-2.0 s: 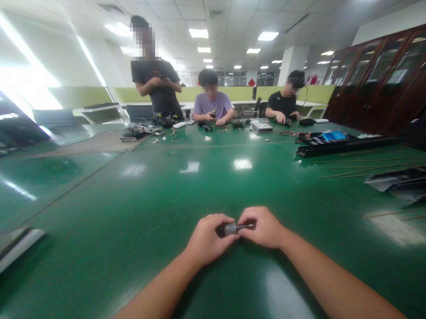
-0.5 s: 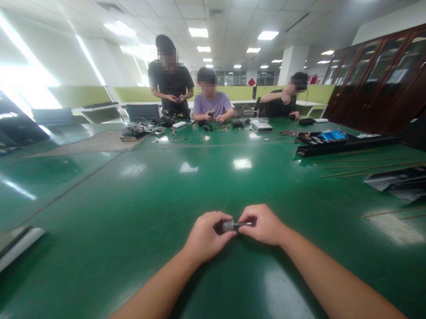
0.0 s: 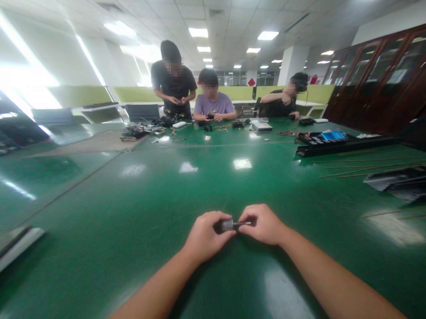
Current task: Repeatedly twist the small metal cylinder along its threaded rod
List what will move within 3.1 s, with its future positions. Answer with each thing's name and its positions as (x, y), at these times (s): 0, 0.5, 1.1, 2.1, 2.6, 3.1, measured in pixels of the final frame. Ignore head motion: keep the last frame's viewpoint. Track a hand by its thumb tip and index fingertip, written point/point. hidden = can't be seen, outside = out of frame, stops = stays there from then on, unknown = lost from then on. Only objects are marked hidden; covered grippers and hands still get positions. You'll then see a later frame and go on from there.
small metal cylinder on threaded rod: (232, 225) (232, 224) (231, 223) (229, 220) (229, 220) (227, 217)
left hand: (232, 231)/(232, 221) (232, 231)/(231, 221) (231, 229)/(231, 219) (229, 227)/(229, 217) (228, 226)/(228, 214) (227, 224)/(226, 213)

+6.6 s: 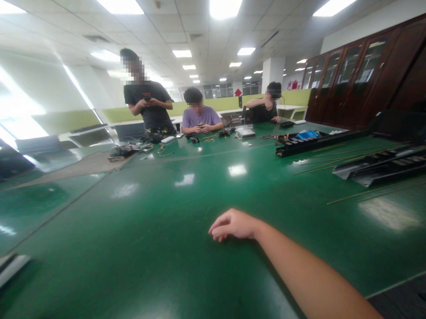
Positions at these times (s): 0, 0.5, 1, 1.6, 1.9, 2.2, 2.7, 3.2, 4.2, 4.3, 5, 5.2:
small metal cylinder on threaded rod: hidden hidden (141, 233) (216, 233) (213, 227) stops
right hand: (211, 236)/(209, 234) (211, 236)/(209, 235) (215, 238)/(210, 232) (232, 228)/(217, 228) (229, 231)/(216, 228) (221, 234)/(214, 226) (220, 232)/(214, 226) (219, 229)/(215, 228) stops

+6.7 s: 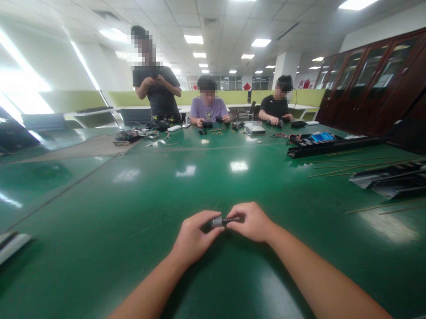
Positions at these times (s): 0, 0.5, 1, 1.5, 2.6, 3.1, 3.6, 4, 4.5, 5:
right hand: (229, 225)/(228, 223) (229, 225)/(228, 223) (230, 224)/(229, 222) (231, 223)/(230, 222) (231, 222)/(230, 220) (232, 221)/(231, 220) (232, 220)/(231, 219) stops

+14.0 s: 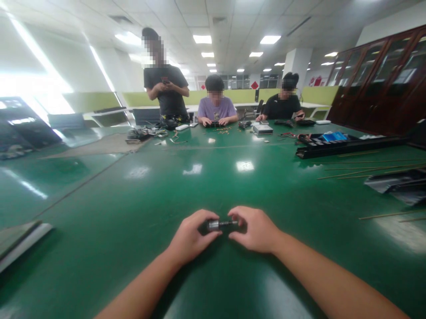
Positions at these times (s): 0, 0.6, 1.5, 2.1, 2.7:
left hand: (217, 231)/(218, 221) (223, 238)/(223, 225) stops
right hand: (232, 236)/(228, 218) (232, 236)/(228, 226) (231, 236)/(228, 232) stops

